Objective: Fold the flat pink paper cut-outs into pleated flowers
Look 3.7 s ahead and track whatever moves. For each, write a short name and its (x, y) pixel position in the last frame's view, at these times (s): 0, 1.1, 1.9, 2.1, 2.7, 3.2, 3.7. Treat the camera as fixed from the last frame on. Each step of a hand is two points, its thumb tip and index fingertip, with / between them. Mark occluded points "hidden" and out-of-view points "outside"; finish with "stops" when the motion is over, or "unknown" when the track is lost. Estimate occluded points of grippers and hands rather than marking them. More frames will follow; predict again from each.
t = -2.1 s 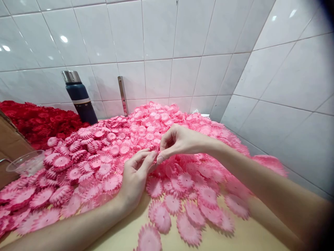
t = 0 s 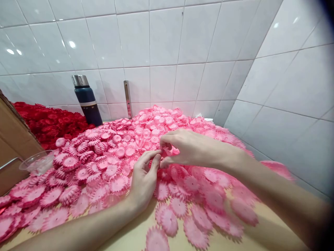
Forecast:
left hand: (162, 156)/(165, 152) (164, 157)/(159, 145) (166, 156)/(162, 147) (166, 157)/(163, 147) (167, 157)/(164, 148) stops
right hand: (163, 161)/(170, 156) (169, 152)/(167, 155) (169, 156)/(166, 152) (169, 156)/(167, 152) (170, 156)/(169, 153) (173, 156)/(172, 151) (175, 155)/(176, 149)

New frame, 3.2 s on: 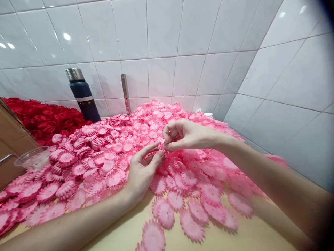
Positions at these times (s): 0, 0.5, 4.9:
pink pleated paper flower: (162, 147) (162, 147) (176, 172)
left hand: (164, 152)/(162, 143) (164, 153)/(161, 145) (180, 188)/(186, 164)

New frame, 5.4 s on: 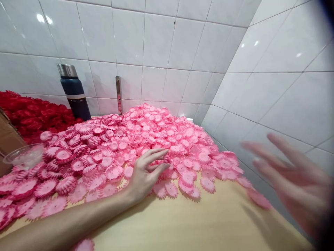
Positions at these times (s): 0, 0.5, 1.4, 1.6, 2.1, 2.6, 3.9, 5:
pink pleated paper flower: (167, 158) (154, 146) (154, 145) (152, 146) (151, 149) (149, 143) (151, 144) (149, 141)
left hand: (169, 165)/(170, 150) (152, 146)/(151, 139) (153, 146)/(153, 144) (150, 146)/(149, 145) (149, 148)/(149, 146) (152, 145)/(150, 142) (149, 144)/(149, 148) (147, 143)/(152, 143)

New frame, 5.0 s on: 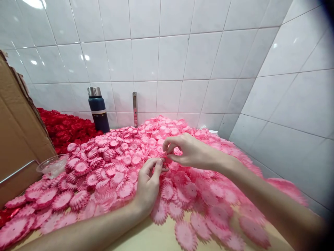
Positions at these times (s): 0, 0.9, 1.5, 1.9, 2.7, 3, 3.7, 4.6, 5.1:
pink pleated paper flower: (164, 158) (169, 161) (165, 158) (162, 157) (169, 159) (168, 162) (167, 162) (187, 179) (185, 175)
left hand: (163, 160)/(168, 160) (170, 165)/(172, 167) (164, 160)/(164, 164) (160, 158)/(160, 163) (166, 163)/(170, 160) (163, 166)/(169, 165) (167, 164)/(168, 159) (186, 184)/(188, 175) (183, 183)/(182, 168)
right hand: (171, 156)/(166, 157) (171, 169)/(176, 157) (171, 144)/(177, 140) (171, 140)/(172, 143) (173, 147)/(173, 146) (177, 135)/(179, 133) (174, 164)/(172, 168) (192, 187)/(190, 175) (190, 185)/(194, 172)

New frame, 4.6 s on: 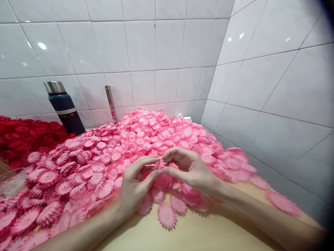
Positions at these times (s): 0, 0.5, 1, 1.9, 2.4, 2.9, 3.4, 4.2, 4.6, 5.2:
pink pleated paper flower: (161, 165) (159, 162) (148, 150) (149, 152) (145, 151) (147, 154) (141, 150) (145, 156) (144, 157) (143, 155)
left hand: (161, 170)/(162, 162) (159, 170)/(157, 156) (149, 158)/(145, 148) (145, 155)/(146, 162) (142, 154)/(145, 161) (145, 157)/(146, 168) (141, 153)/(143, 161) (145, 155)/(143, 154) (142, 153)/(141, 155) (141, 151)/(143, 156)
right hand: (165, 171)/(162, 161) (164, 171)/(167, 158) (151, 157)/(152, 145) (157, 144)/(160, 137) (154, 132)/(152, 130) (144, 142)/(144, 140) (142, 131)/(147, 134) (185, 151)/(198, 152) (181, 149)/(185, 144) unknown

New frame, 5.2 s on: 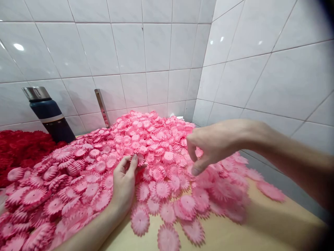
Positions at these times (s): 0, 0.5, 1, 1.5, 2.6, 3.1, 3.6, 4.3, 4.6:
pink pleated paper flower: (140, 160) (140, 161) (131, 158) hidden (129, 153) (128, 157) (128, 156) (130, 153) (130, 152)
left hand: (138, 157)/(140, 161) (139, 157)/(139, 162) (131, 154)/(130, 157) unknown

